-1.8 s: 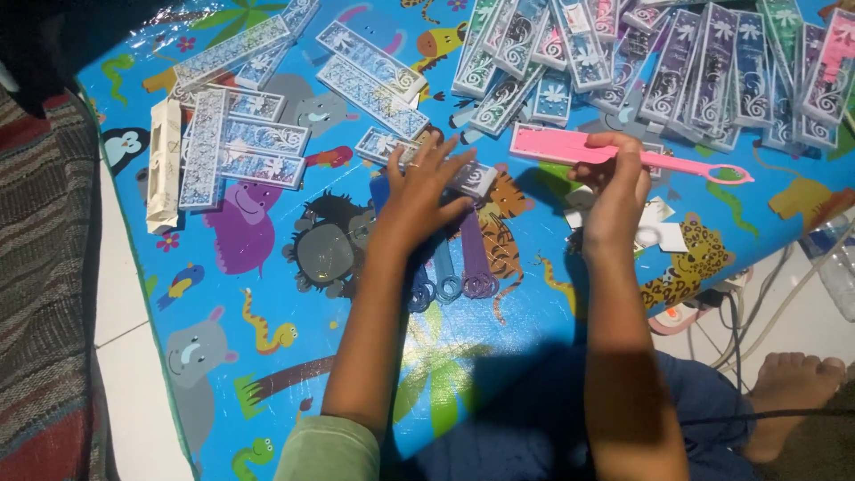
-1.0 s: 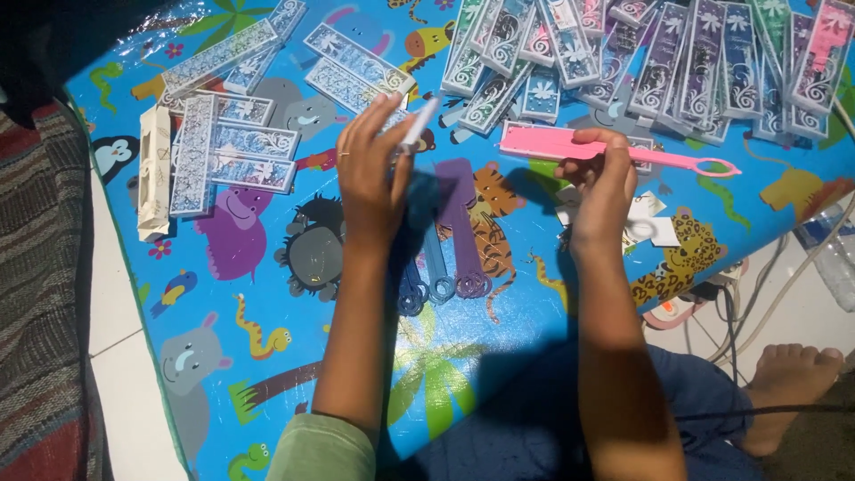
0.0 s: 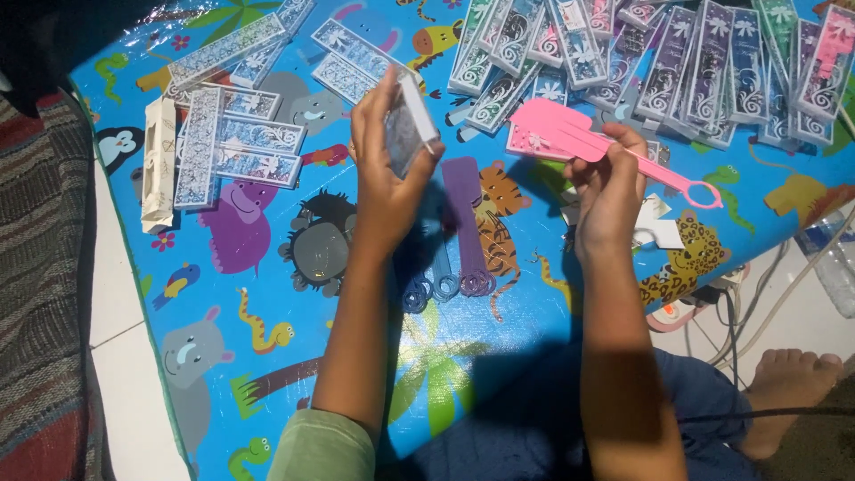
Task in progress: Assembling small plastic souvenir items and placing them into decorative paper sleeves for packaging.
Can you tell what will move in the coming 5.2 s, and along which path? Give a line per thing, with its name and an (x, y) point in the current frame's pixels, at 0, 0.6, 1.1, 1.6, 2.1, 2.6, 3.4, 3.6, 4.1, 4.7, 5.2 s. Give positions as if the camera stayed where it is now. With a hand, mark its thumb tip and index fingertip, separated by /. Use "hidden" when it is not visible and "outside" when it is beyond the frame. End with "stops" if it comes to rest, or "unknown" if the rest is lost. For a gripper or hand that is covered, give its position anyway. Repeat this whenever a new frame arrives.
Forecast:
clear plastic sleeve with white floral pattern: (409, 127) (409, 161) (400, 158) (398, 155) (394, 152) (391, 152) (417, 160) (399, 156) (386, 157) (398, 156) (397, 154)
pink plastic comb and mirror set with ring handles: (612, 151) (602, 134) (594, 140) (585, 144) (585, 147) (573, 151) (512, 161) (494, 147) (477, 138) (494, 145) (493, 146)
left hand: (442, 145)/(394, 73) (470, 163)/(451, 104) (465, 169)/(463, 111) (465, 166)/(463, 109) (465, 168)/(463, 105) (464, 173)/(470, 114) (489, 187)/(500, 134) (475, 176)/(480, 118) (458, 166)/(461, 109) (473, 174)/(480, 118) (470, 175)/(481, 118)
right hand: (615, 151)/(605, 126) (628, 136)/(619, 125) (613, 137)/(604, 127) (601, 143)/(591, 132) (597, 147)/(586, 135) (584, 151)/(570, 142) (525, 174)/(513, 155) (540, 155)/(554, 123) (572, 147)/(588, 111) (580, 142)/(607, 132) (584, 137)/(605, 140)

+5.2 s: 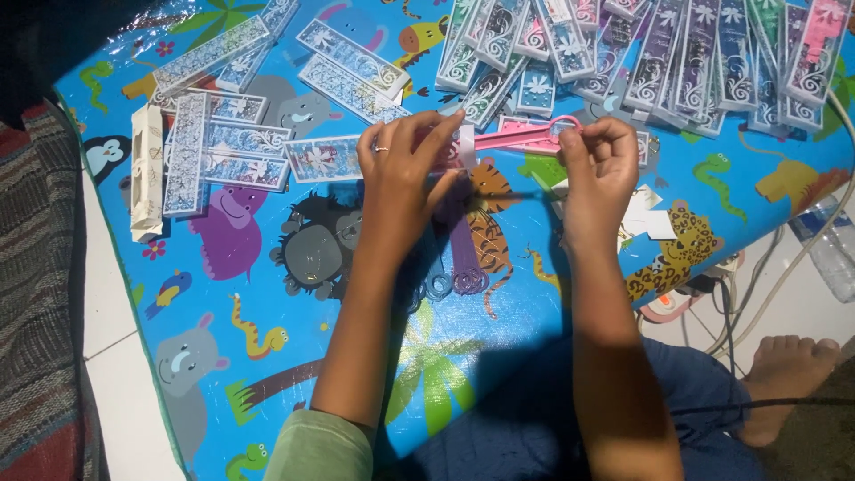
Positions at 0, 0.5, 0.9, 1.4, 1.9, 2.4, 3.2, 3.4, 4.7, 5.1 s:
clear plastic sleeve with white floral pattern: (379, 154) (377, 152) (378, 152) (379, 150) (376, 150) (376, 160) (380, 229) (378, 229) (396, 209) (409, 209)
pink plastic comb and mirror set with ring handles: (477, 142) (468, 144) (467, 143) (468, 144) (460, 145) (448, 147) (455, 182) (453, 184) (466, 167) (474, 170)
left hand: (455, 172)/(462, 114) (450, 172)/(458, 114) (450, 172)/(454, 112) (452, 170)/(458, 112) (449, 168)/(455, 110) (450, 177)/(446, 114) (439, 185)/(442, 173) (440, 187)/(437, 180) (466, 193)/(461, 170) (477, 205)/(480, 158)
right hand: (568, 129)/(589, 131) (563, 131)/(585, 136) (557, 131)/(588, 122) (560, 135)/(577, 134) (551, 136)/(566, 141) (539, 145)/(550, 128) (532, 146)/(540, 124) (528, 148)/(539, 124) (518, 155)/(544, 112) (520, 151)/(540, 110)

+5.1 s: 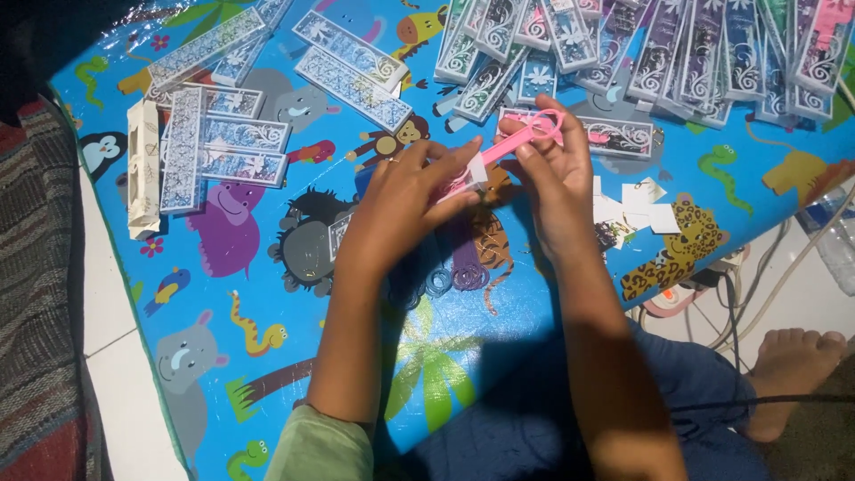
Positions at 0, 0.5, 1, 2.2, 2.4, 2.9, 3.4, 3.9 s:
right hand: (520, 144)/(542, 100) (529, 140)/(543, 101) (518, 147)/(530, 108) (515, 148)/(526, 111) (514, 149)/(526, 112) (517, 149)/(530, 113) (522, 149)/(534, 116) (517, 150)/(529, 111)

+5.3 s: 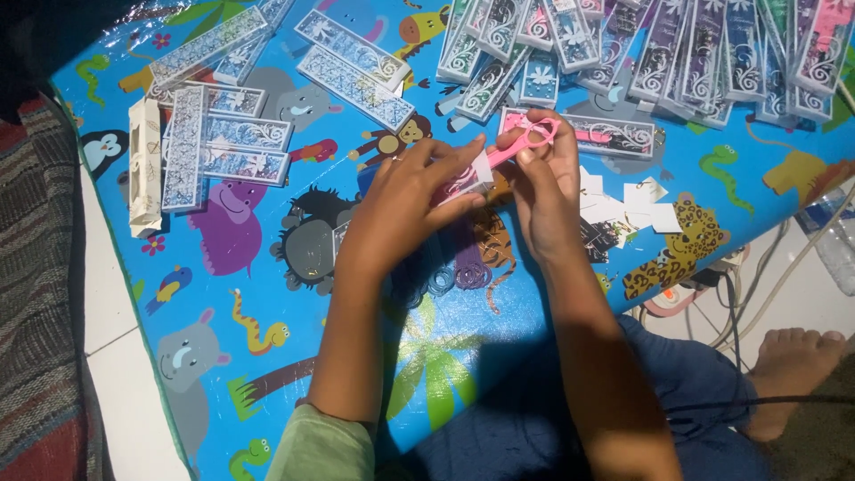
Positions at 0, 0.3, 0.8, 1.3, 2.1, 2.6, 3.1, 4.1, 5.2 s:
clear plastic sleeve with white floral pattern: (412, 206) (410, 206) (406, 203) (407, 203) (407, 202) (409, 205) (408, 203) (404, 195) (382, 175)
pink plastic comb and mirror set with ring handles: (466, 172) (465, 173) (461, 171) (461, 172) (462, 172) (465, 173) (462, 172) (458, 167) (413, 167)
left hand: (479, 204)/(481, 148) (480, 203)/(480, 151) (474, 202)/(475, 149) (475, 204)/(478, 144) (478, 203)/(478, 144) (480, 203)/(482, 151) (477, 201)/(480, 148) (474, 204)/(460, 136) (454, 189)/(455, 128)
right hand: (523, 147)/(533, 111) (521, 147)/(531, 110) (516, 149)/(529, 108) (518, 150)/(529, 112) (520, 150)/(528, 113) (524, 152)/(533, 125) (522, 150)/(531, 121) (538, 140)/(527, 109) (489, 164)/(488, 120)

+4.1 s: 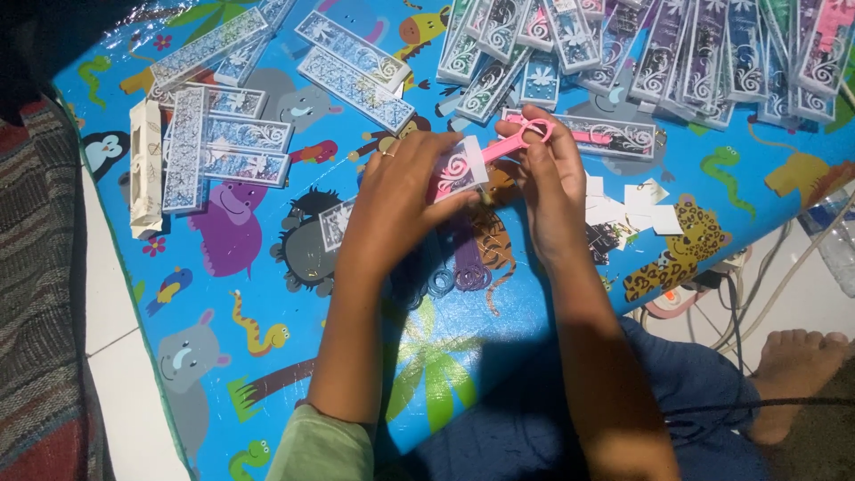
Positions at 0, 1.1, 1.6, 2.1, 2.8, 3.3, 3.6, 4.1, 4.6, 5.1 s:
clear plastic sleeve with white floral pattern: (403, 195) (381, 176) (377, 174) (380, 171) (408, 192) (425, 211) (417, 202) (431, 200) (431, 211) (428, 180)
pink plastic comb and mirror set with ring handles: (457, 167) (412, 167) (407, 160) (381, 170) (408, 192) (425, 211) (417, 202) (431, 200) (431, 211) (428, 180)
small pack of black hairpins: hidden hidden hidden hidden hidden hidden hidden (579, 204) (589, 176) (583, 169)
left hand: (473, 204)/(459, 137) (453, 189)/(454, 129) (450, 180)/(447, 122) (450, 184)/(452, 126) (476, 215)/(488, 148) (461, 234)/(467, 159) (453, 229)/(456, 144) (463, 230)/(467, 144) (477, 232)/(466, 159) (461, 214)/(472, 156)
right hand: (537, 140)/(526, 109) (487, 164)/(487, 120) (496, 161)/(506, 118) (489, 161)/(474, 141) (477, 180)/(487, 156) (582, 165)/(588, 162) (592, 239)/(598, 218) (578, 215)/(585, 191) (591, 173)/(598, 164) (589, 168)/(596, 161)

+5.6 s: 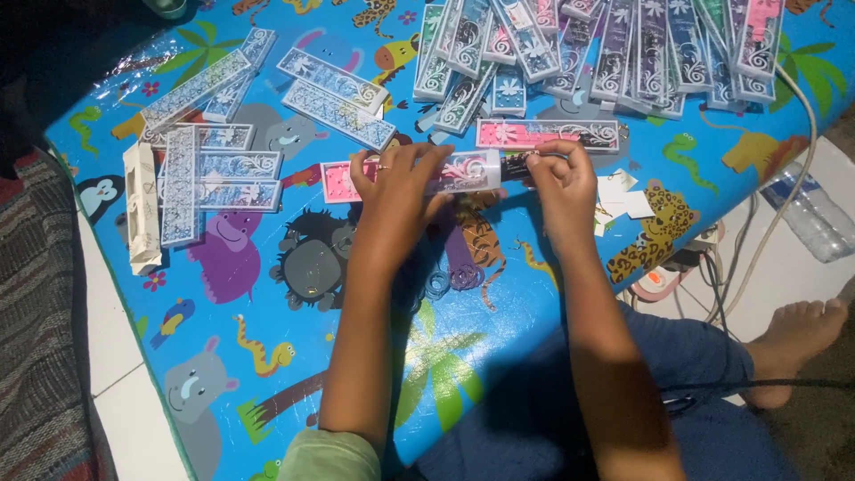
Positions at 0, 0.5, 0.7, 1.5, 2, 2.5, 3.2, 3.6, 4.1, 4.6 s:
clear plastic sleeve with white floral pattern: (410, 176) (408, 174) (409, 173) (413, 174) (406, 173) (406, 175) (419, 142) (393, 153) (393, 146) (392, 144)
pink plastic comb and mirror set with ring handles: (409, 176) (406, 174) (407, 173) (412, 174) (405, 173) (405, 175) (414, 150) (394, 157) (393, 151) (393, 148)
small pack of black hairpins: (518, 167) (516, 164) (511, 167) (480, 178) (469, 171) (467, 168) (427, 118) (380, 108) stops
left hand: (446, 198)/(449, 148) (443, 194)/(447, 145) (443, 196)/(450, 145) (446, 198)/(457, 150) (442, 196)/(447, 144) (444, 196)/(445, 140) (443, 163)/(402, 118) (412, 136)/(362, 108) stops
right hand: (534, 159)/(541, 151) (534, 160)/(540, 155) (526, 163)/(532, 157) (508, 170)/(514, 165) (502, 174)/(501, 163) (500, 175)/(498, 165) (515, 167)/(508, 156) stops

